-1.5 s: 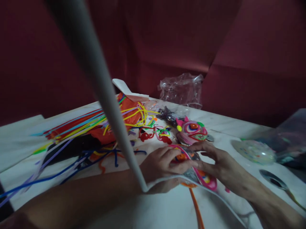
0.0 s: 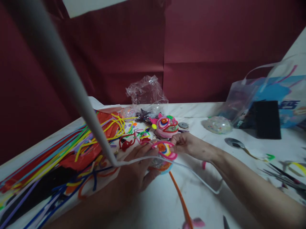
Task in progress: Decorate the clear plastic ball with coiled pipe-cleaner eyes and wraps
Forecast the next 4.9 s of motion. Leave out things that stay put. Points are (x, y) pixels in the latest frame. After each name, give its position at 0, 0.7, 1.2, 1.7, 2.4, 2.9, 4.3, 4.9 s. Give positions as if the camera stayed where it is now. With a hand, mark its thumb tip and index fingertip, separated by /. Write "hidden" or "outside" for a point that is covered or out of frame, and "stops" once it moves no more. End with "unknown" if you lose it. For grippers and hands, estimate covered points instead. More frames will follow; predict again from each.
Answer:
clear plastic ball with orange and blue wraps: (160, 163) (165, 163) (167, 164) (168, 162) (167, 163) (168, 163) (163, 157) (170, 156)
pink coiled pipe-cleaner eye: (147, 145) (148, 145) (150, 147) hidden hidden (153, 149) hidden hidden
pink coiled pipe-cleaner eye: (165, 150) (174, 148) (177, 149) (176, 148) (176, 149) (175, 147) (171, 140) (176, 138)
left hand: (157, 169)/(158, 151) (164, 169)/(164, 149) (165, 169)/(166, 151) (166, 170)/(165, 147) (167, 173)/(165, 149) (165, 175)/(165, 150) (164, 165)/(160, 142) (170, 159)/(168, 142)
right hand: (167, 152)/(175, 150) (171, 151)/(171, 143) (167, 164)/(165, 144) (168, 163)/(168, 142) (167, 162)/(168, 142) (168, 150)/(165, 145) (173, 162)/(175, 161) (177, 153)/(178, 159)

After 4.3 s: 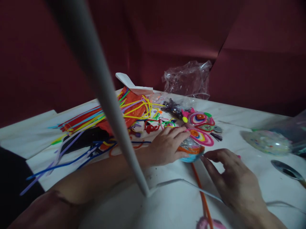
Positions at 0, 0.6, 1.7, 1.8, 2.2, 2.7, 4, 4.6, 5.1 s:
clear plastic ball with orange and blue wraps: (190, 149) (197, 151) (199, 151) (200, 151) (198, 150) (198, 150) (196, 147) (192, 149) (187, 145)
pink coiled pipe-cleaner eye: (200, 137) (206, 136) (206, 136) (207, 136) (205, 136) (206, 136) (222, 176) stops
left hand: (189, 156)/(191, 134) (198, 154)/(200, 137) (200, 152)/(201, 138) (199, 153)/(202, 139) (199, 152)/(198, 137) (198, 152)/(201, 138) (197, 152)/(201, 138) (187, 145)/(196, 133) (180, 141)/(185, 132)
right hand: (203, 157)/(203, 157) (208, 151)/(206, 157) unknown

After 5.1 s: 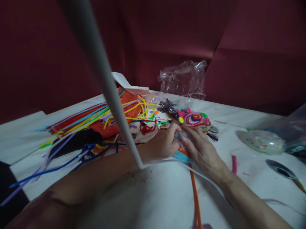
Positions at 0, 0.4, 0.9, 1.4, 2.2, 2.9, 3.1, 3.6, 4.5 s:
left hand: (175, 142)/(180, 133) (183, 148)/(175, 145) (176, 143)/(176, 147) (178, 147)/(173, 149) (174, 146)/(171, 145) (174, 149)/(169, 151) (171, 148)/(167, 153) (147, 158)/(147, 158) (181, 147)/(178, 154)
right hand: (182, 137)/(179, 127) (184, 138)/(180, 127) (181, 140)/(179, 129) (180, 141)/(177, 131) (180, 142)/(177, 130) (178, 148)/(177, 131) (180, 150)/(179, 132) (184, 144)/(177, 131) (184, 142)/(179, 130)

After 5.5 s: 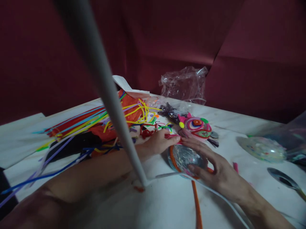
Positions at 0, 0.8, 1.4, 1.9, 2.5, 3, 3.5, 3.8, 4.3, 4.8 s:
clear plastic ball with orange and blue wraps: (187, 160) (191, 168) (193, 166) (190, 164) (190, 164) (191, 164) (193, 163) (192, 166) stops
pink coiled pipe-cleaner eye: (172, 137) (185, 153) (180, 167) (179, 165) (178, 167) (182, 165) (187, 163) (193, 155) (191, 152) (191, 151)
left hand: (178, 139)/(174, 137) (183, 152)/(182, 143) (179, 166)/(176, 153) (174, 165)/(174, 152) (177, 166)/(174, 155) (179, 163)/(177, 153) (189, 165)/(180, 147) (195, 157)/(193, 144) (195, 164)/(191, 149) (191, 155)/(189, 141)
right hand: (189, 163)/(180, 143) (195, 161)/(188, 146) (194, 170)/(194, 145) (187, 178)/(189, 144) (187, 174)/(189, 144) (189, 170)/(189, 143) (197, 167)/(194, 144) (203, 160)/(196, 141) (202, 157)/(197, 141) (199, 159)/(192, 140)

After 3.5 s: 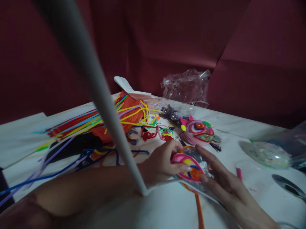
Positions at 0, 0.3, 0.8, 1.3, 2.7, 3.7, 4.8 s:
clear plastic ball with orange and blue wraps: (195, 168) (194, 171) (194, 172) (193, 171) (191, 165) (189, 161) (183, 164)
pink coiled pipe-cleaner eye: (189, 167) (195, 160) (193, 157) (193, 155) (185, 155) (180, 152) (175, 147)
pink coiled pipe-cleaner eye: (216, 189) (216, 189) (216, 189) (216, 189) (216, 182) (215, 162) (192, 152)
left hand: (191, 170)/(182, 151) (197, 161)/(195, 148) (197, 169)/(193, 153) (193, 159)/(190, 145) (186, 160)/(190, 154) (183, 155)/(188, 150) (182, 153)/(185, 148)
right hand: (199, 172)/(196, 148) (205, 165)/(198, 145) (204, 161)/(199, 145) (201, 163)/(194, 143) (214, 182)/(209, 175) (214, 167)/(205, 158) (197, 162)/(186, 150)

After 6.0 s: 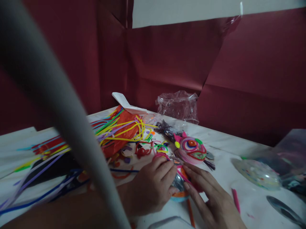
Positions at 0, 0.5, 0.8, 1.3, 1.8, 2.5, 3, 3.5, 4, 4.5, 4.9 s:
left hand: (179, 189)/(179, 171) (179, 190)/(179, 170) (182, 196)/(176, 167) (180, 193)/(173, 165) (179, 198)/(175, 164) (179, 198)/(179, 169) (180, 199)/(178, 167) (177, 194)/(180, 165) (176, 194)/(181, 167) (177, 195)/(181, 168) (178, 199)/(182, 170)
right hand: (188, 184)/(181, 170) (186, 184)/(181, 166) (186, 180)/(183, 162) (188, 180)/(183, 162) (187, 179)/(183, 163) (192, 186)/(186, 171) (190, 189)/(187, 169) (189, 184)/(188, 172) (199, 185)/(191, 171) (193, 180)/(189, 176) (194, 182)/(189, 178)

